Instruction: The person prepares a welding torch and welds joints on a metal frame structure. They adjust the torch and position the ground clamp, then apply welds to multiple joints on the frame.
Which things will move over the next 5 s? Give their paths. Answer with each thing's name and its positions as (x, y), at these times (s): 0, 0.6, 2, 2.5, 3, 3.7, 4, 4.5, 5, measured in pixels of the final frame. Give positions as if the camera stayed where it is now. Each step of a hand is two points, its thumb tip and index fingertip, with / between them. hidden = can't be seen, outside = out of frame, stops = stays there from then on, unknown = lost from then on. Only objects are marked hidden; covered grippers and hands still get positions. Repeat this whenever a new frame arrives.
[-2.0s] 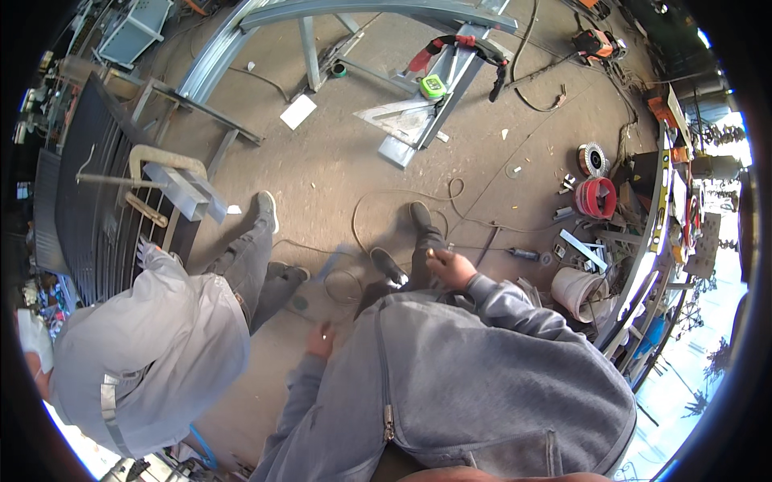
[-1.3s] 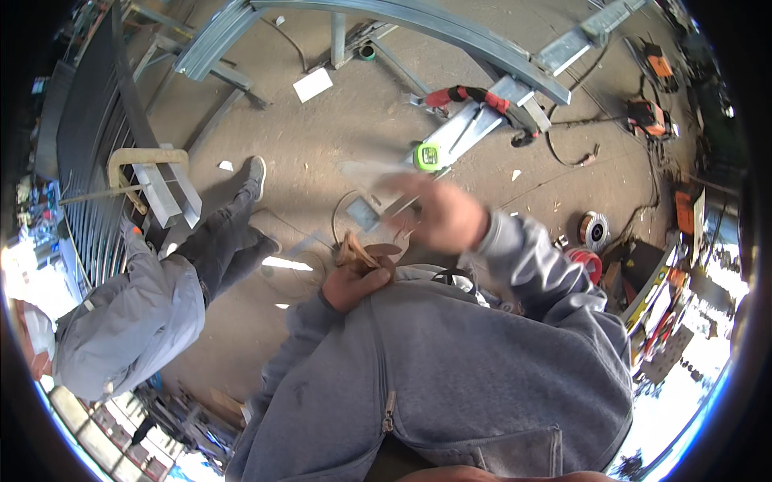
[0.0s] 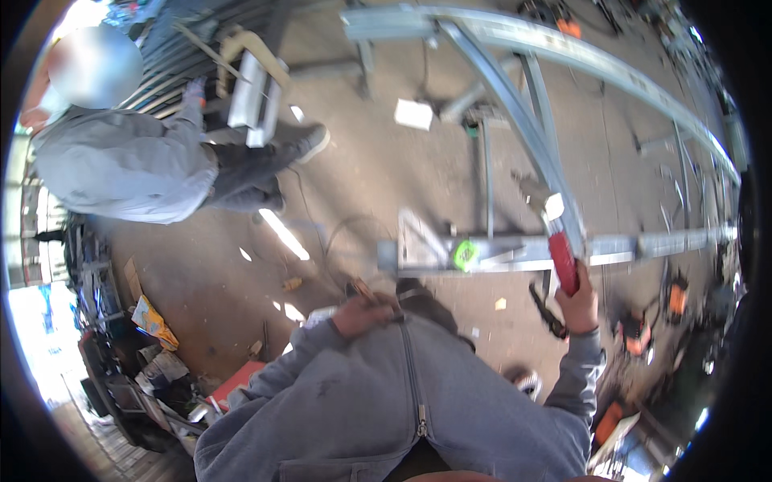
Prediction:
welding torch with red-taped handle: (557, 235) (372, 341) (400, 375) (500, 396) (540, 390) (599, 376) (603, 368) (568, 355) (504, 347)
copper ground clamp: (363, 293) (296, 309) hidden hidden (501, 333) (412, 322) (338, 349) (319, 400) (380, 362)
left hand: (387, 313)/(395, 308) (299, 304)/(310, 315) (402, 410)/(427, 384) (490, 421)/(497, 405) (499, 345)/(490, 335) (418, 329)/(411, 325) (322, 347)/(318, 344) (327, 403)/(307, 392) (391, 367)/(395, 358)
right hand: (561, 289)/(577, 257) (393, 389)/(409, 369) (415, 398)/(438, 387) (471, 405)/(489, 392) (514, 399)/(522, 394) (565, 394)/(571, 391) (568, 393)/(576, 389) (536, 395)/(546, 382) (477, 390)/(484, 380)

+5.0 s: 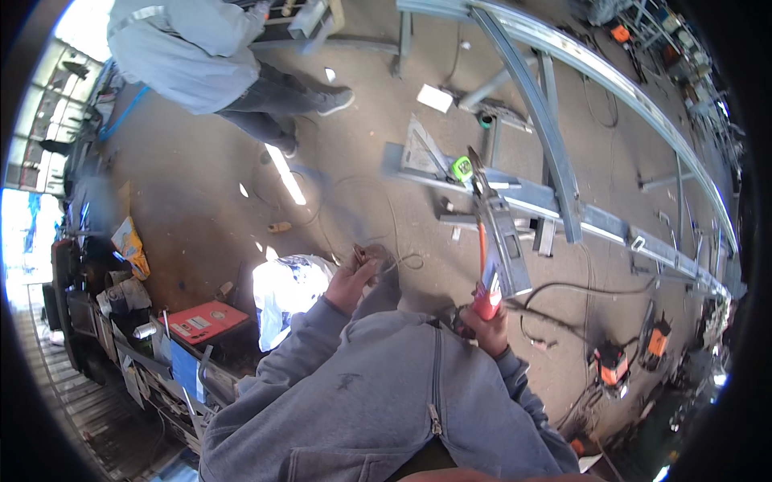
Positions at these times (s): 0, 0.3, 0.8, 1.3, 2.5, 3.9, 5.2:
welding torch with red-taped handle: (496, 263) (485, 267) (496, 285) (501, 297) (501, 220) (447, 199) (444, 206)
copper ground clamp: (361, 255) (386, 253) (439, 251) (465, 217) (280, 95) (298, 57) (317, 103)
left hand: (372, 262)/(377, 257) (392, 261)/(404, 253) (443, 255)/(451, 249) (480, 235)/(467, 223) (283, 91)/(289, 100) (313, 60)/(306, 71) (330, 105)/(322, 115)
right hand: (461, 312)/(470, 302) (451, 317)/(460, 301) (466, 334)/(475, 313) (477, 339)/(486, 325) (464, 261)/(474, 247) (413, 233)/(424, 232) (413, 248)/(427, 236)

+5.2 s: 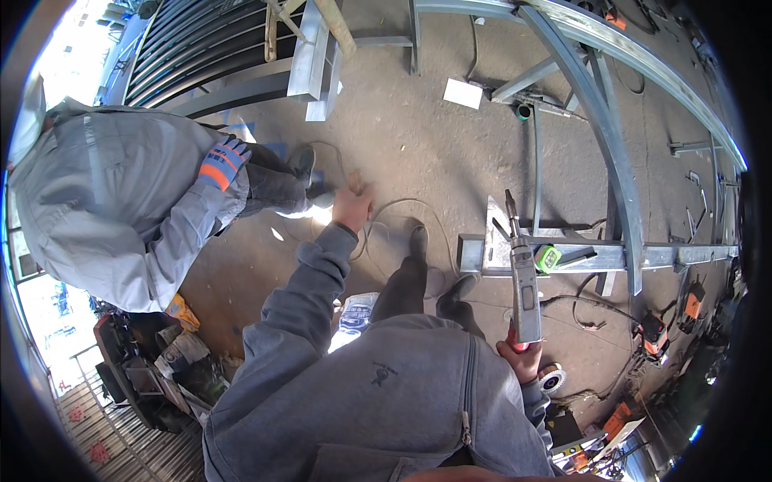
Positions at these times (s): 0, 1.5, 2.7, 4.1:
copper ground clamp: (357, 184) (361, 220) (301, 108) (300, 104)
left hand: (375, 185)/(368, 201) (372, 221)/(374, 230) (319, 116)/(315, 124) (300, 100)/(306, 112)

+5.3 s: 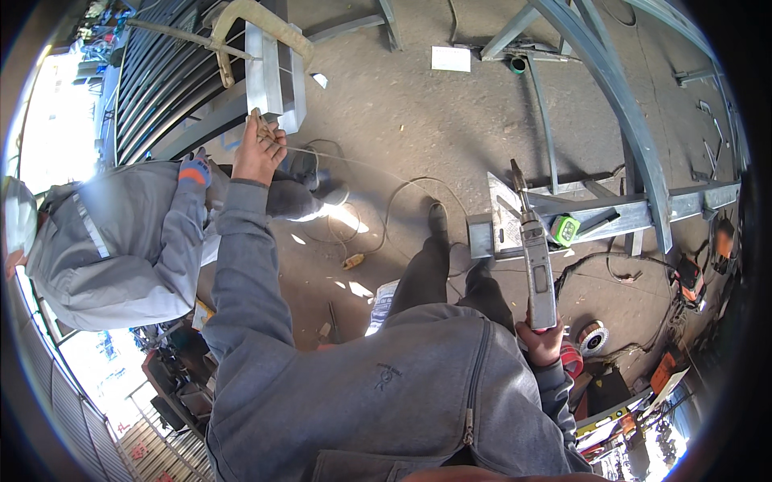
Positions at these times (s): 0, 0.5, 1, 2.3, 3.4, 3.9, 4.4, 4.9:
welding torch with red-taped handle: (539, 277) (542, 269) (540, 263) (534, 318) (702, 336) (675, 304) (686, 299) (693, 301)
left hand: (251, 118)/(273, 125) (253, 121)/(274, 123) (454, 274)/(456, 244) (558, 394)/(584, 326) (671, 364)/(675, 356) (660, 327)/(660, 324) (676, 323)/(674, 324) (689, 326)/(689, 324)
right hand: (520, 331)/(529, 308) (521, 324)/(531, 311) (520, 324)/(528, 307) (545, 328)/(557, 318) (615, 383)/(620, 378) (642, 374)/(641, 372) (677, 345)/(673, 343) (688, 309)/(683, 312)

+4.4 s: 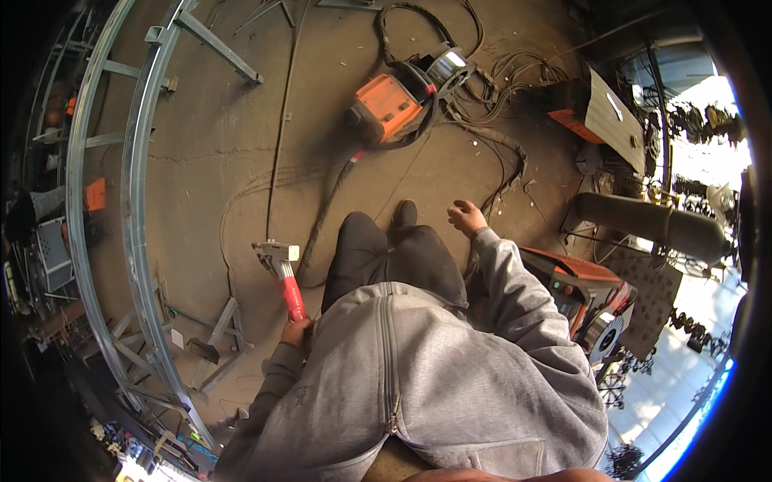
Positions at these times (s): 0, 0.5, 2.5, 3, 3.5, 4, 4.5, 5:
welding torch with red-taped handle: (287, 280) (338, 198) hidden hidden hidden outside outside outside
orange wire feeder with spool: (397, 104) (397, 104) (299, 194) (272, 280) (267, 331) (265, 332) (269, 328) (262, 336)
left hand: (308, 319)/(310, 321) (367, 235)/(360, 237) unknown
right hand: (450, 210)/(453, 204) (437, 111)/(453, 109) (327, 157)/(328, 152) (282, 253)/(282, 248) (273, 318)/(273, 315) (280, 325)/(281, 323) (288, 323)/(289, 321) (302, 340)/(304, 337)

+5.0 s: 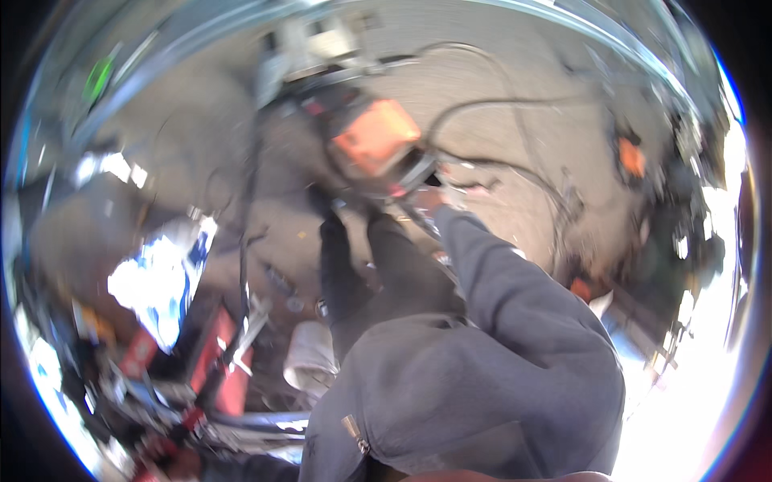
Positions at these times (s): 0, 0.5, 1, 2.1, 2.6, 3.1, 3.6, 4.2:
welding torch with red-taped handle: (157, 458) (111, 404) hidden hidden hidden (55, 89) (62, 68) (59, 83)
orange wire feeder with spool: (378, 139) (384, 153) (384, 153) hidden hidden hidden hidden hidden
left hand: (142, 450)/(143, 448) (85, 413)/(83, 401) unknown
right hand: (418, 202)/(417, 200) (322, 247)/(324, 238) (180, 432)/(151, 411) unknown

